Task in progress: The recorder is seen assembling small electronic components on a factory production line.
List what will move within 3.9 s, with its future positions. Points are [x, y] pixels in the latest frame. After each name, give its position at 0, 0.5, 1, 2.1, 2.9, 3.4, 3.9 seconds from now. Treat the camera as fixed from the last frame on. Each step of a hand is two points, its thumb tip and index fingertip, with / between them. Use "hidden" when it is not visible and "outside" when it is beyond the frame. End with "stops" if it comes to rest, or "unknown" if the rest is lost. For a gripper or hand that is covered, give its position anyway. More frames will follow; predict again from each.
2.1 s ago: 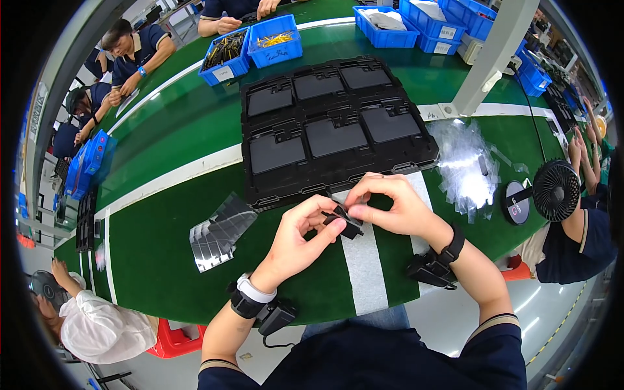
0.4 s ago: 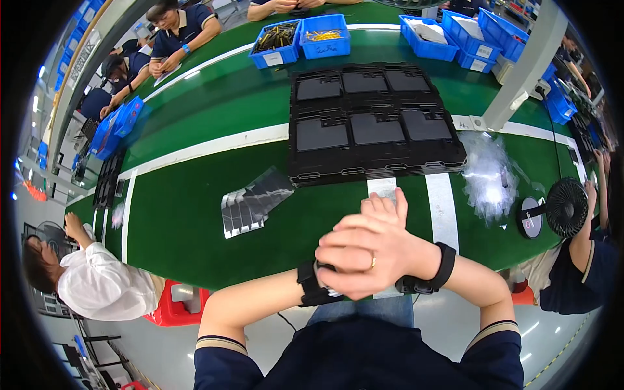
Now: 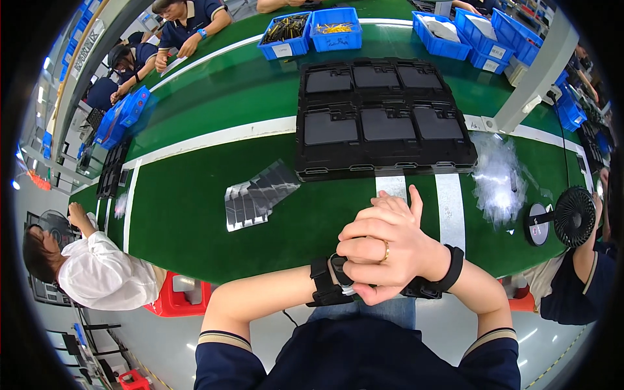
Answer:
left hand: [368, 229]/[393, 183] [409, 226]/[405, 190] [401, 220]/[399, 191] [399, 219]/[398, 198] [399, 213]/[400, 201] [403, 222]/[404, 216] [381, 224]/[380, 208]
right hand: [359, 284]/[354, 268] [370, 280]/[360, 271] [363, 267]/[359, 258] [365, 265]/[352, 258] [365, 265]/[350, 261] [377, 250]/[363, 239] [398, 134]/[410, 114]

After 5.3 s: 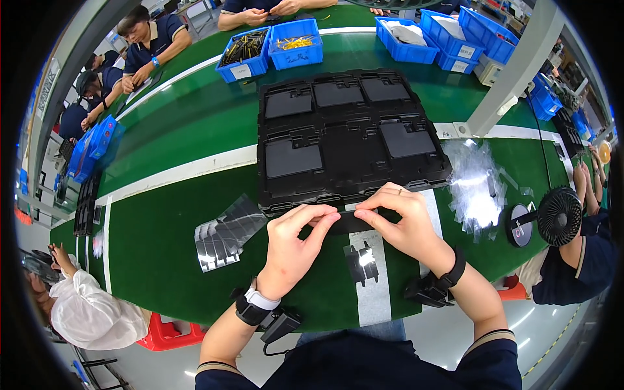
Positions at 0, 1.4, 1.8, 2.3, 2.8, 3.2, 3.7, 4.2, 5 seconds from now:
dark grey L-shaped battery: [348, 222] [385, 269] [407, 276] [399, 280] [397, 278] [386, 253] [338, 221] [341, 224] [351, 241]
small clear film with black stickers: [361, 263] [361, 263] [363, 273] [362, 275] [357, 259] [351, 241] [347, 204] [348, 205] [361, 198]
left hand: [332, 216]/[332, 210] [352, 241]/[357, 233] [357, 274]/[357, 256] [359, 278]/[358, 260] unknown
right hand: [359, 217]/[361, 208] [387, 274]/[377, 229] [411, 307]/[396, 270] [400, 316]/[385, 281] [399, 318]/[387, 282] [381, 294]/[383, 240] [366, 216]/[363, 206] [371, 214]/[369, 209] [361, 238]/[351, 225]

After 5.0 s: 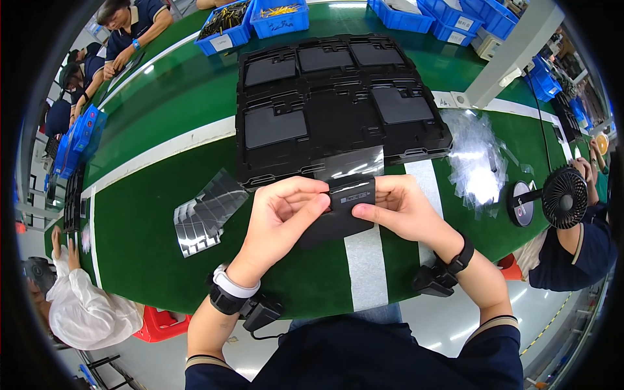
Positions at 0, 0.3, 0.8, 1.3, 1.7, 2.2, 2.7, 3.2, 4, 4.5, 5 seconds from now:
dark grey L-shaped battery: [341, 216] [349, 240] [341, 215] [340, 211] [341, 210] [342, 199] [333, 223] [336, 198] [334, 206] [336, 209] [338, 222]
small clear film with black stickers: [351, 168] [349, 177] [345, 160] [346, 161] [350, 168] [358, 178] [340, 189] [364, 154] [325, 239] stops
left hand: [327, 203]/[327, 188] [321, 199]/[328, 192] [318, 192]/[326, 182] [319, 192]/[326, 182] [328, 204]/[327, 189] [335, 213]/[333, 194] [325, 215]/[318, 214] [326, 193]/[326, 186] [331, 194]/[326, 193] [334, 203]/[328, 195] [345, 222]/[338, 214]
right hand: [353, 213]/[341, 199] [367, 233]/[347, 216] [356, 205]/[341, 194] [354, 201]/[343, 193] [351, 204]/[344, 195] [355, 201]/[358, 192] [346, 223]/[347, 216] [377, 172]/[378, 176] [374, 200]/[361, 176] [378, 213]/[373, 193] [369, 214]/[382, 209]

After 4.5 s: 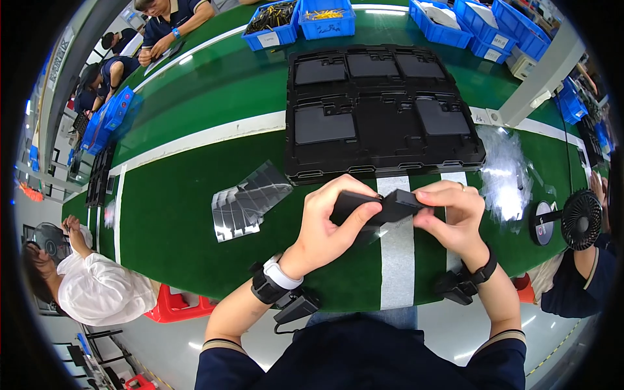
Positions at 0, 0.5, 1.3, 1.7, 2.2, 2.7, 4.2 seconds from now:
dark grey L-shaped battery: [378, 209] [378, 222] [398, 208] [397, 216] [388, 198] [411, 150] [386, 120]
left hand: [376, 203]/[372, 195] [384, 222]/[379, 214] [357, 179]/[375, 186] [372, 208]/[380, 179] [357, 181]/[363, 184] [365, 214]/[379, 197] [371, 226]/[379, 213]
right hand: [414, 217]/[413, 198] [405, 217]/[418, 214] [399, 204]/[396, 195] [396, 210]/[390, 173] [402, 204]/[401, 162] [428, 160]/[439, 137] [399, 185]/[408, 138]

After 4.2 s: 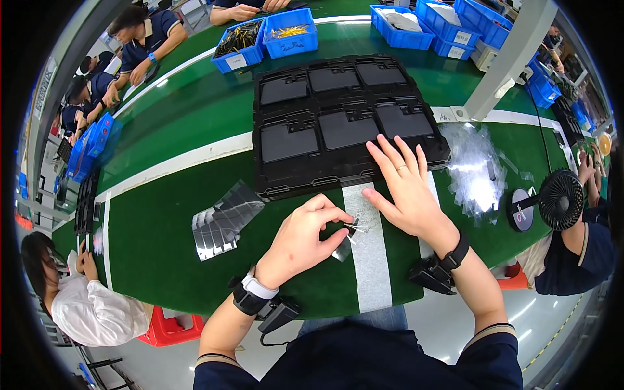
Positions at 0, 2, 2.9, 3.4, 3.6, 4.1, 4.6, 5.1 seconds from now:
dark grey L-shaped battery: [289, 142] [289, 141] [347, 211] [347, 212] [347, 212] [365, 217] [380, 249] [405, 263]
small clear film with black stickers: [345, 242] [363, 258] stops
left hand: [344, 233]/[350, 220] [359, 249]/[360, 237] [339, 210]/[336, 196] [332, 209]/[332, 201] [333, 210]/[333, 203] [349, 221]/[355, 218] [362, 247]/[367, 237] [354, 259]/[355, 242]
right hand: [367, 191]/[372, 145] [309, 150]/[315, 124] [359, 208]/[360, 196] [356, 209]/[362, 201] [356, 213]/[356, 200] [375, 211]/[361, 185] [393, 257]/[384, 210] [411, 298]/[392, 262]

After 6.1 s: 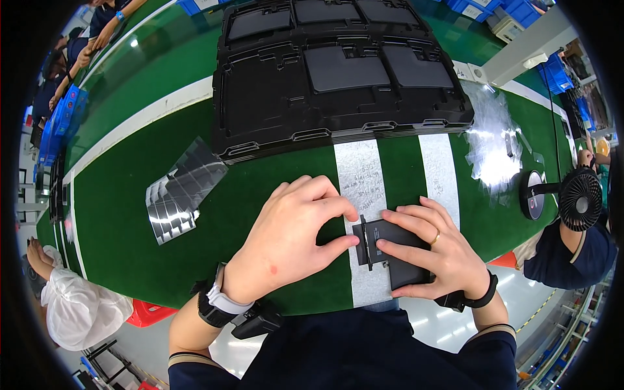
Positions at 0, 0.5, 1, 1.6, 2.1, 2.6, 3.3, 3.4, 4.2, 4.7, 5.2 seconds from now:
dark grey L-shaped battery: [403, 248] [400, 249] [393, 223] [323, 171] [327, 180] [343, 202] [337, 186] [342, 187] [335, 214] [336, 174] [325, 175]
small clear film with black stickers: [363, 243] [363, 242] [352, 206] [338, 151] [340, 151] [349, 162] [355, 159] [357, 171] [343, 188] [362, 130] [333, 246]
left hand: [347, 240]/[350, 220] [348, 240]/[349, 219] [366, 250]/[343, 202] [320, 172]/[313, 148] [323, 177]/[313, 153] [334, 194]/[325, 166] [319, 180]/[314, 178] [326, 186]/[321, 186] [328, 209]/[307, 211] [319, 170]/[318, 157] [309, 160]/[306, 155]

